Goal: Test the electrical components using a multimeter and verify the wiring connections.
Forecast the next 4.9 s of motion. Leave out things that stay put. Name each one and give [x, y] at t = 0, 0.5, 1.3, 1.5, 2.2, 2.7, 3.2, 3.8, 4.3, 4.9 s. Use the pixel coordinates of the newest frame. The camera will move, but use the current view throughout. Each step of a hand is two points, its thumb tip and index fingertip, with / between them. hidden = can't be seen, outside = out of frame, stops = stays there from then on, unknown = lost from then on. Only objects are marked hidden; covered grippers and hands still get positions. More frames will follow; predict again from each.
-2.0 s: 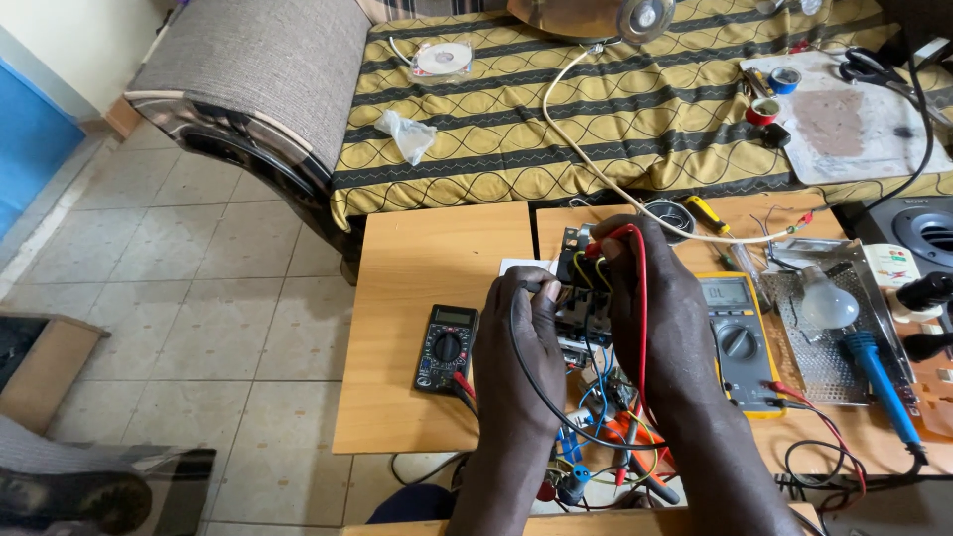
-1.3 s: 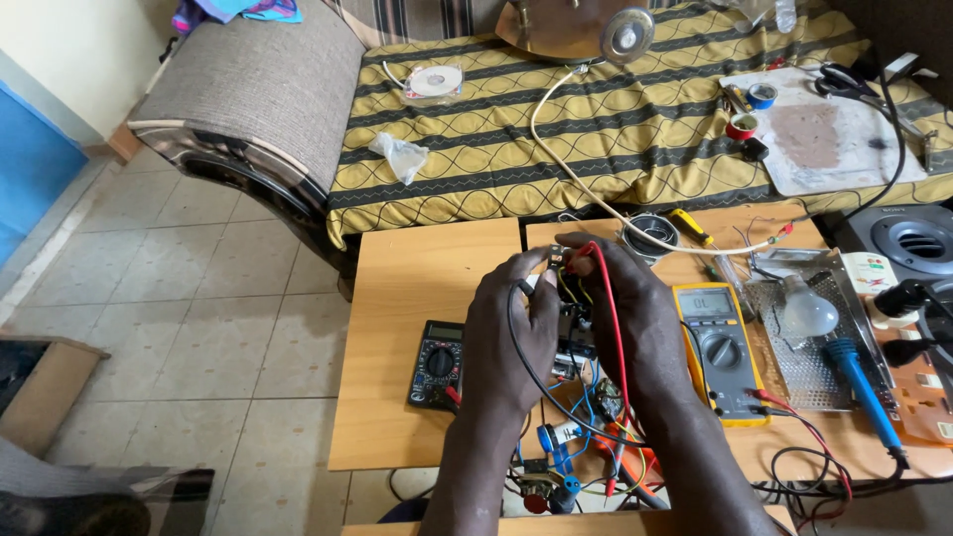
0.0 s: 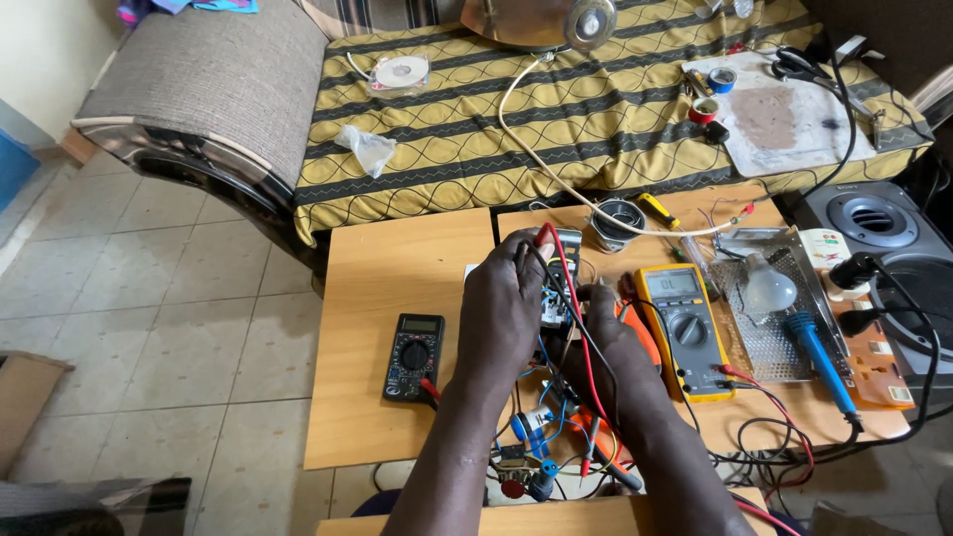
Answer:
red multimeter probe: [541, 237] [545, 232] [540, 226] [539, 227] [537, 227] [538, 223] [530, 229] [533, 231] [558, 237] [569, 250]
black multimeter probe: [523, 253] [529, 247] [524, 242] [523, 243] [522, 244] [521, 241] [510, 256] [491, 269] [529, 263] [532, 269]
left hand: [543, 241]/[546, 238] [541, 239]/[544, 234] [539, 239]/[543, 241] [540, 238]/[542, 243] [534, 238]/[539, 243] [540, 239]/[541, 244] [545, 236]/[554, 227] [540, 229]/[559, 218] [566, 242]/[582, 225] [582, 246]/[585, 233]
right hand: [548, 358]/[569, 304] [549, 347]/[572, 296] [573, 327]/[589, 292] [579, 332]/[593, 295] [581, 343]/[594, 303] [527, 364]/[551, 301] [558, 360]/[577, 301] [561, 366]/[579, 307] [566, 369]/[579, 311] [569, 366]/[582, 313]

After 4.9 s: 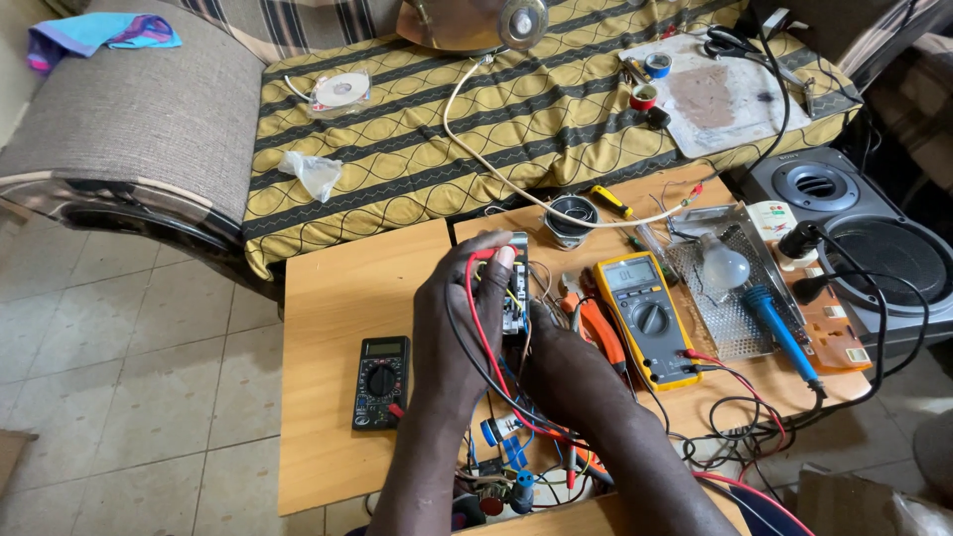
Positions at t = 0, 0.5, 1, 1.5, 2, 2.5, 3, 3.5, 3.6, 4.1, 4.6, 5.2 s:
red multimeter probe: [493, 255] [469, 248] [488, 259] [496, 258] [507, 260] [558, 233] [571, 239] [552, 250] [551, 251] [550, 248] [546, 252] [552, 259]
black multimeter probe: [459, 278] [427, 279] [460, 281] [468, 281] [476, 280] [469, 294] [479, 295] [489, 279] [487, 279] [498, 276] [485, 279] [484, 290]
left hand: [503, 249]/[508, 235] [477, 244]/[481, 225] [508, 259]/[504, 240] [512, 261]/[500, 238] [516, 264]/[510, 240] [534, 303]/[520, 253] [518, 299]/[511, 299] [530, 274]/[516, 277] [515, 266]/[519, 271] [535, 264]/[534, 244] [538, 270]/[536, 242] [530, 272]/[537, 247]
right hand: [526, 365]/[533, 311] [520, 365]/[532, 318] [528, 368]/[536, 318] [527, 359]/[527, 309] [567, 256]/[569, 216] [571, 234]/[571, 213] [603, 215]/[597, 214] [571, 234]/[565, 221] [567, 236]/[559, 227] [543, 253]/[540, 235] [543, 252]/[537, 238] [554, 247]/[547, 232]

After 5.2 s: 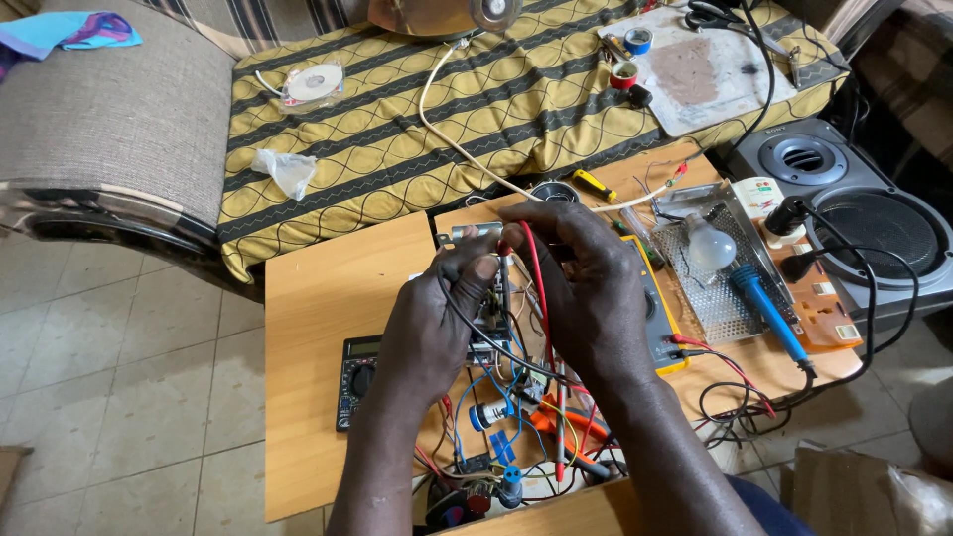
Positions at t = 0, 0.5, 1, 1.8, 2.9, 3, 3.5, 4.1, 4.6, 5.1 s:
red multimeter probe: [509, 246] [508, 243] [495, 238] [487, 239] [477, 232] stops
black multimeter probe: [445, 281] [435, 278] [458, 262] [446, 263] stops
left hand: [489, 261]/[500, 234] [493, 259]/[504, 234] [491, 251]/[496, 244] [478, 252]/[496, 236] [484, 242]/[497, 235] stops
right hand: [509, 234]/[503, 218] [507, 237]/[503, 220] [492, 248]/[487, 225] [515, 375]/[516, 348] [484, 350]/[501, 328] [478, 353]/[500, 332] [476, 343]/[493, 327] [479, 346]/[498, 331] [481, 356]/[489, 335] [478, 343]/[488, 308]

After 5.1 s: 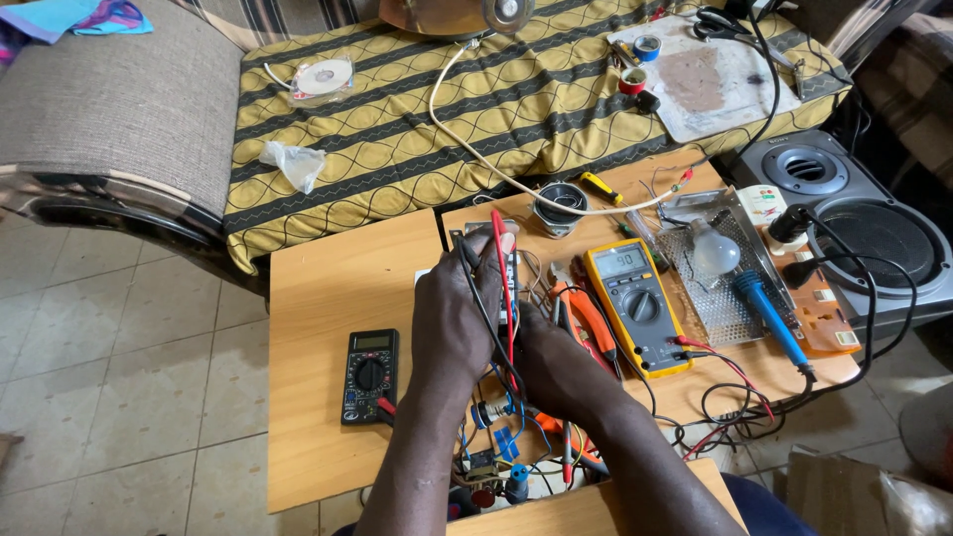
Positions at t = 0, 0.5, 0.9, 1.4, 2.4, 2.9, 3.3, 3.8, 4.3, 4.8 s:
red multimeter probe: [497, 225] [493, 225] [494, 224] [512, 227] [566, 265] [549, 289] [530, 296] [526, 290] [531, 277] [521, 287]
black multimeter probe: [466, 253] [463, 253] [464, 251] [480, 253] [350, 302] [411, 306] [408, 312] [415, 319] [413, 293] [418, 302]
wired contactor assembly: [499, 283] [497, 282] [499, 282] [496, 280] [473, 280] [471, 281] [468, 281] [468, 278] [467, 272] [463, 288]
left hand: [504, 238]/[514, 230] [509, 233]/[517, 234] [511, 236]/[517, 237] [512, 235]/[520, 235] [351, 247]/[346, 229] [436, 257]/[440, 286] [484, 289]/[451, 266] [474, 302]/[444, 276] [459, 256]/[445, 266] [449, 264]/[445, 303]
right hand: [491, 341]/[499, 306] [497, 345]/[514, 315] [499, 345]/[509, 315] [558, 302]/[552, 298] [533, 252]/[525, 251] [504, 268]/[519, 274] [479, 314]/[505, 274] [489, 307]/[500, 267] [488, 278]/[495, 247] [469, 290]/[482, 259]

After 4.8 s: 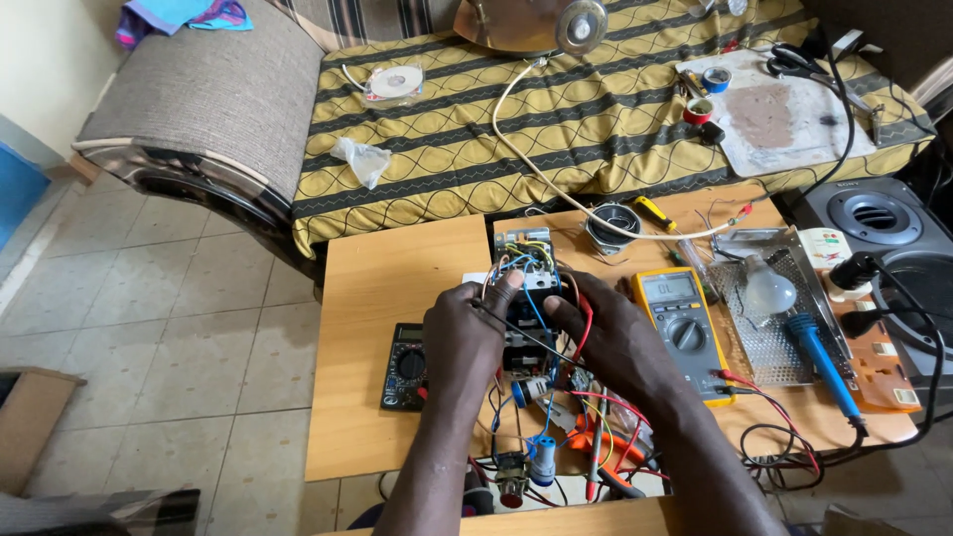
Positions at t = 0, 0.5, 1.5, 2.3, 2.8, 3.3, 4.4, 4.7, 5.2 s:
red multimeter probe: [584, 304] [594, 297] [589, 302] [584, 309] [584, 303] [583, 302] [598, 299] [599, 299] [615, 293]
black multimeter probe: [479, 305] [471, 296] [477, 298] [481, 304] [489, 302] [485, 303] [471, 345] [469, 341] [443, 325]
wired contactor assembly: [527, 298] [525, 299] [525, 303] [521, 311] [522, 318] [523, 321] [503, 324] stops
small black multimeter: [405, 366] [405, 366] [405, 366] [405, 366] [405, 366] [405, 366] [405, 366] [365, 375] [320, 412]
left hand: [515, 274]/[503, 310] [512, 267]/[494, 289] [513, 273]/[490, 295] [502, 286]/[492, 304] [493, 284]/[488, 290] [492, 293]/[488, 292] [489, 371]/[477, 357] [465, 317]/[467, 359] [436, 307]/[433, 326]
right hand: [535, 300]/[547, 272] [546, 294]/[553, 270] [546, 305]/[557, 283] [551, 322]/[546, 289] [552, 319]/[549, 292] [547, 317]/[549, 294] [594, 301]/[595, 294] [604, 311]/[592, 302] [601, 293]/[608, 285]

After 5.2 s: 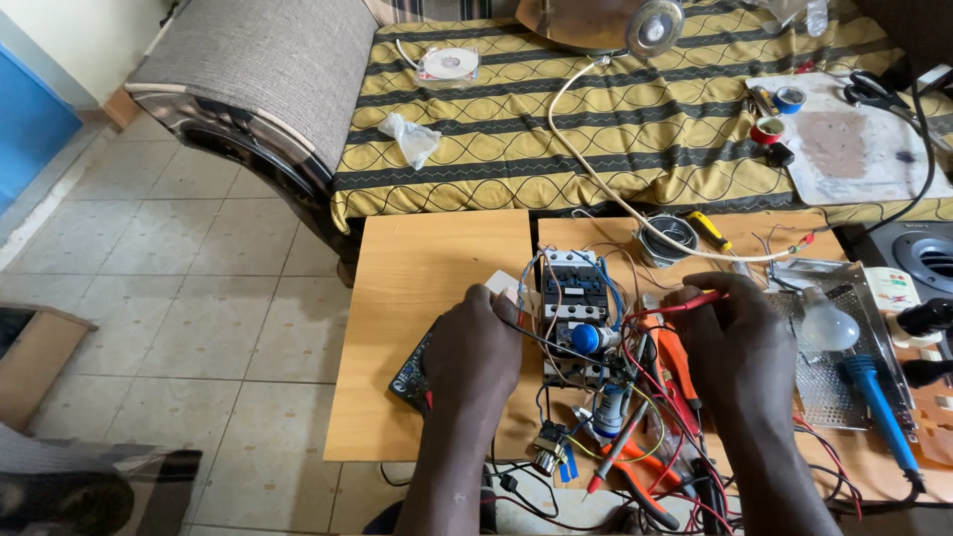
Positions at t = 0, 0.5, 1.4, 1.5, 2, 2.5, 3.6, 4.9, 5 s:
red multimeter probe: [694, 302] [799, 288] [537, 248] [512, 207] [486, 231] [502, 228] [509, 231] [637, 309] [693, 299]
black multimeter probe: [503, 313] [550, 291] [545, 300] [525, 269] [495, 279] [507, 277] [509, 280] [543, 329] [519, 318]
blue and white indicator lamp: [593, 338] [593, 338] [586, 347] [596, 344] [692, 311] [684, 315] [684, 315] hidden hidden
blue and grey indicator lamp: [609, 411] [609, 411] [609, 411] [609, 411] [609, 411] [630, 375] [703, 258] stops
left hand: [501, 293]/[491, 313] [587, 285]/[569, 291] [497, 294]/[511, 325] [479, 259]/[502, 282] [475, 264]/[488, 282] [494, 260]/[502, 279] [495, 264]/[509, 282] [601, 290]/[597, 330] [565, 280]/[569, 316]
right hand: [681, 300]/[684, 293] [778, 260]/[770, 256] [585, 362]/[585, 310] [591, 363]/[583, 325] [682, 327]/[717, 316] [613, 391]/[639, 373] [766, 291]/[749, 280] [624, 306]/[635, 288] [661, 278]/[661, 283]

